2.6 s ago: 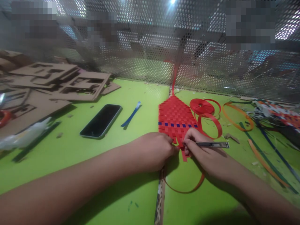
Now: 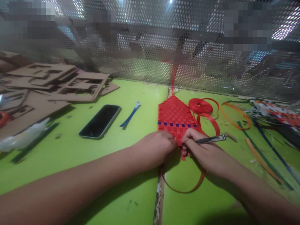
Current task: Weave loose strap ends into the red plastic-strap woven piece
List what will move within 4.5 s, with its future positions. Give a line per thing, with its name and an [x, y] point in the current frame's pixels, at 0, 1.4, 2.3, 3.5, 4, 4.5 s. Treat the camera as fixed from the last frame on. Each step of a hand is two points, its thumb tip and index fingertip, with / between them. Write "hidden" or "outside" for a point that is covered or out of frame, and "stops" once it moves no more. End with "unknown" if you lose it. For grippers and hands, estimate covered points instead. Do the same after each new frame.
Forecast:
slim metal craft knife: [206, 140] [206, 139] [207, 141] [201, 132] stops
right hand: [184, 139]/[185, 148] [184, 139]/[185, 148] [179, 143]/[182, 148] [181, 134]/[184, 149] stops

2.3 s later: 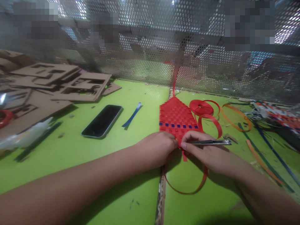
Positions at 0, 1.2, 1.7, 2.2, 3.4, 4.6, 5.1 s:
slim metal craft knife: [209, 142] [202, 133] stops
left hand: [172, 150]/[171, 155] [171, 150]/[171, 155] [174, 150]/[173, 155] [176, 151]/[173, 156] [178, 153]/[175, 155] stops
right hand: [181, 144]/[183, 149] [182, 135]/[185, 150] stops

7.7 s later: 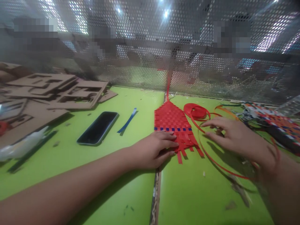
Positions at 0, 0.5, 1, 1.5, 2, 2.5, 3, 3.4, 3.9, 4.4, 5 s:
long red plastic strap: [220, 167] [218, 174] [224, 174] stops
left hand: [175, 155]/[180, 147] [176, 150]/[179, 143] [165, 138]/[170, 135] [164, 139]/[169, 139] [164, 139]/[169, 139] [164, 140]/[169, 139] [164, 139]/[169, 140] [165, 139]/[170, 138] [161, 133]/[168, 129] [155, 139]/[167, 129] [156, 137]/[167, 133]
right hand: [206, 132]/[201, 128] [191, 147]/[191, 145] [188, 146]/[188, 147] [186, 148]/[186, 150] [182, 142]/[183, 145] [181, 141]/[181, 143] [178, 138]/[180, 140] [178, 137]/[178, 139] [189, 133]/[182, 134] [193, 139]/[189, 139] [192, 137]/[190, 138]

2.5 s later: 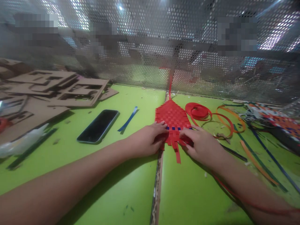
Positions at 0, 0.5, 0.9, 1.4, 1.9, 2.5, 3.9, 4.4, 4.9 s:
left hand: [165, 139]/[170, 138] [166, 139]/[170, 140] [166, 139]/[171, 138] [162, 132]/[169, 129] [156, 138]/[168, 129] [157, 137]/[169, 133] [154, 135]/[166, 128] [154, 133]/[166, 128] [144, 121]/[145, 114]
right hand: [183, 141]/[182, 143] [180, 137]/[181, 140] [179, 137]/[180, 139] [191, 133]/[184, 134] [195, 140]/[190, 139] [194, 137]/[192, 138] [199, 136]/[189, 133] [194, 139]/[189, 137] [189, 139]/[190, 138]

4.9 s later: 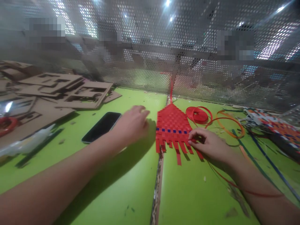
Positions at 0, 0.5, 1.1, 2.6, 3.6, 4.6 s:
black smartphone: [101, 128] [103, 130] [120, 130] [130, 132] [132, 132] [133, 132]
short blue strap pieces: [131, 122] [131, 122] [134, 121] [143, 125] stops
left hand: [146, 124]/[147, 117] [121, 124]/[108, 124] [137, 123]/[119, 117] [132, 135]/[131, 117] [128, 151]/[133, 117] [138, 125]/[134, 116]

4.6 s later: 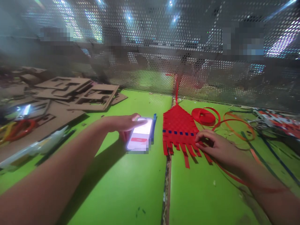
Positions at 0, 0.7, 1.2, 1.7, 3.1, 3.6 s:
black smartphone: [141, 134] [143, 139] stops
left hand: [145, 126]/[140, 118] [145, 131]/[144, 125] [147, 130]/[145, 124] [146, 129]/[144, 124] [146, 131]/[145, 124] [150, 133]/[146, 124]

